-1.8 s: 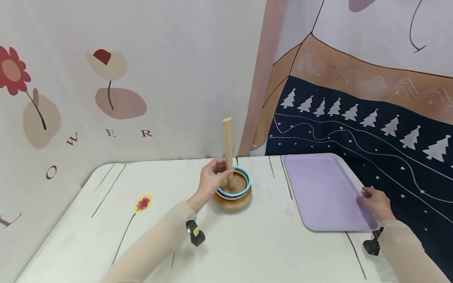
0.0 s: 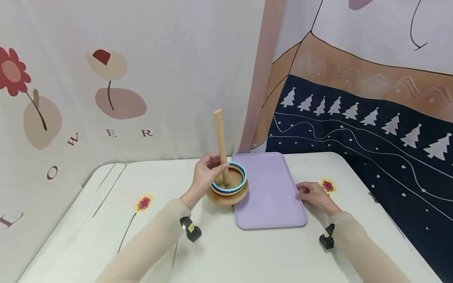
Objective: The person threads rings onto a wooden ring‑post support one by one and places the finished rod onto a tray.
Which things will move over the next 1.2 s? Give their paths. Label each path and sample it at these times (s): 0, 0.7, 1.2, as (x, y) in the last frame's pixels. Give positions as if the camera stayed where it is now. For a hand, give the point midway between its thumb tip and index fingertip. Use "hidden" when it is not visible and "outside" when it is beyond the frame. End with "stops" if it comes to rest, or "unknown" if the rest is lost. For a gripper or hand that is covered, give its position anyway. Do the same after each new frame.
purple tray: (265, 189) (230, 192) (225, 192)
right hand: (291, 193) (256, 194) (249, 195)

